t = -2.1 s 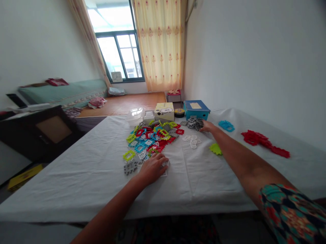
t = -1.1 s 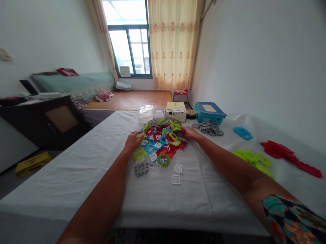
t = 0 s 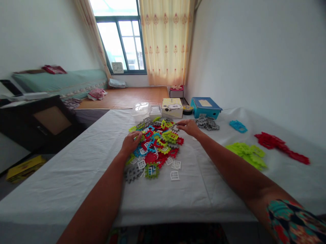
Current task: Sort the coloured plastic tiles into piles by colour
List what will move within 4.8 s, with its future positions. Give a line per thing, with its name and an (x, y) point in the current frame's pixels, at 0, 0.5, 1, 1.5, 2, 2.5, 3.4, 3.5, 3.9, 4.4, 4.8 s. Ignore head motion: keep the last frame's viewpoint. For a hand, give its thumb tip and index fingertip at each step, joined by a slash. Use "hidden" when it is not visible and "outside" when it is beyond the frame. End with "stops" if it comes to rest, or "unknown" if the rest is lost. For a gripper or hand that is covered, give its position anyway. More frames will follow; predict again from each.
grey plastic tile: (176, 127) (203, 118) hidden hidden hidden hidden hidden hidden hidden hidden hidden
lime green plastic tile: (172, 137) (172, 137) (172, 137) (172, 137) (171, 135) (182, 136) (217, 129) hidden hidden hidden hidden
right hand: (178, 128)/(177, 125) (208, 116)/(208, 113) (207, 112)/(204, 108) (174, 141)/(171, 136) (175, 136)/(172, 135) (184, 131)/(182, 131) (218, 134)/(215, 128) unknown

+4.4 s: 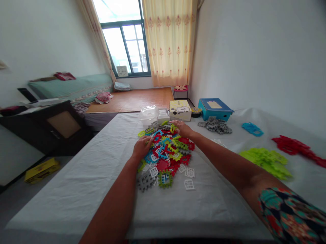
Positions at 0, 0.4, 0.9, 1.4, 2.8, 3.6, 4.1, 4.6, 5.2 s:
lime green frame tile: (173, 128) (180, 128) (191, 137) (190, 142) hidden hidden hidden hidden hidden
lime green plastic tile: hidden hidden hidden hidden (181, 143) (186, 142) (207, 133) (253, 145) hidden
right hand: (177, 130)/(170, 124) (183, 128)/(183, 126) (194, 138)/(193, 136) (190, 148)/(191, 145) (216, 140)/(213, 135) (187, 148)/(187, 143) (208, 138)/(208, 132) (249, 147)/(253, 143) (192, 148)/(187, 146)

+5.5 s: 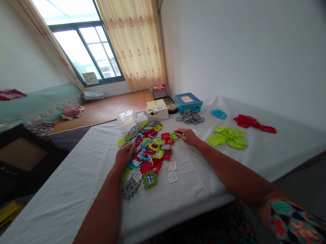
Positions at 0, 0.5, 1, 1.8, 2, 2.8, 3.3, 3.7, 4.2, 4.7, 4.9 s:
lime green plastic tile: (175, 136) (221, 129) hidden hidden hidden hidden hidden hidden hidden hidden hidden
red frame tile: (169, 142) (169, 142) (169, 142) (168, 142) (174, 136) (269, 125) hidden hidden hidden hidden hidden
solid red plastic tile: (166, 136) (166, 136) (166, 136) (166, 136) (166, 136) (166, 136) (166, 136) (165, 136) (206, 117) (260, 125) hidden
right hand: (176, 135)/(173, 133) (225, 125)/(224, 125) (196, 143)/(188, 132) (173, 146)/(172, 145) (176, 136)/(175, 136) (262, 120)/(264, 120) (202, 127)/(199, 123) (165, 140)/(166, 136) (209, 114)/(209, 114) (258, 111)/(258, 110) (239, 112)/(238, 110)

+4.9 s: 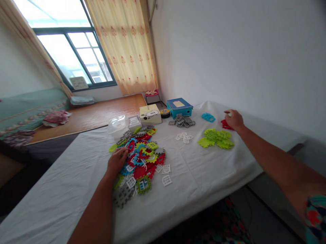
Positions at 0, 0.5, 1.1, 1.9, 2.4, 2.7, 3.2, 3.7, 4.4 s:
grey plastic tile: (160, 150) (160, 150) (181, 122) hidden hidden hidden hidden hidden hidden
lime green frame tile: (152, 146) (152, 146) (152, 146) (152, 146) (196, 125) (214, 131) hidden hidden hidden
grey plastic tile: hidden hidden hidden hidden (153, 146) (153, 146) (153, 146) (157, 145) (187, 120)
right hand: (225, 115)/(224, 113) (159, 153)/(158, 151) (180, 122)/(181, 122) (156, 147)/(152, 146) (201, 124)/(200, 123) (216, 129)/(217, 128) (160, 156)/(156, 152) (160, 151)/(154, 141) (195, 127)/(195, 122)

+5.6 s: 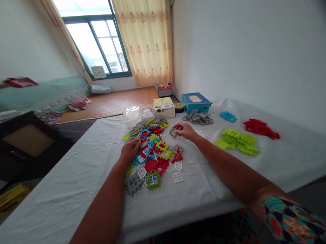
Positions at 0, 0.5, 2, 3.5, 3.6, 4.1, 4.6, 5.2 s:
grey plastic tile: (174, 132) (187, 119) hidden hidden hidden hidden hidden hidden
grey plastic tile: (174, 148) (174, 148) (196, 118) hidden hidden hidden hidden hidden
lime green plastic tile: (161, 146) (161, 146) (161, 146) (230, 131) (230, 131) hidden hidden hidden
red frame tile: hidden hidden (163, 148) (163, 148) (163, 148) (163, 149) (180, 142) (183, 137)
right hand: (175, 133)/(174, 129) (187, 126)/(184, 121) (193, 120)/(196, 111) (231, 135)/(232, 129) (227, 132)/(229, 127) (164, 155)/(161, 148) (178, 141)/(176, 138) (183, 143)/(181, 136)

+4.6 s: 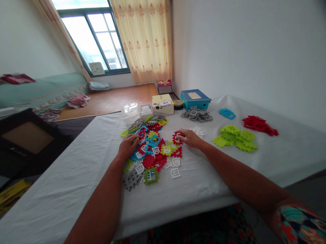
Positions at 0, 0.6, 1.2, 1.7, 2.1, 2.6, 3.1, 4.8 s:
red frame tile: (178, 138) (181, 134) (255, 120) hidden hidden hidden hidden hidden
blue frame tile: (153, 139) (153, 139) (153, 139) (153, 139) (154, 139) (183, 124) hidden hidden
blue plastic tile: (151, 176) (151, 176) (151, 176) (151, 176) (151, 176) (151, 176) (151, 176) (221, 114)
left hand: (139, 139)/(141, 139) (139, 139)/(140, 138) (138, 138)/(140, 138) (139, 139)/(141, 139) (139, 139)/(141, 139) (125, 137)/(126, 134) (138, 134)/(142, 132) (135, 138)/(138, 138)
right hand: (176, 137)/(174, 134) (181, 140)/(179, 132) (251, 118)/(258, 112) (175, 150)/(170, 146) (157, 144)/(156, 134) (185, 123)/(186, 120) unknown

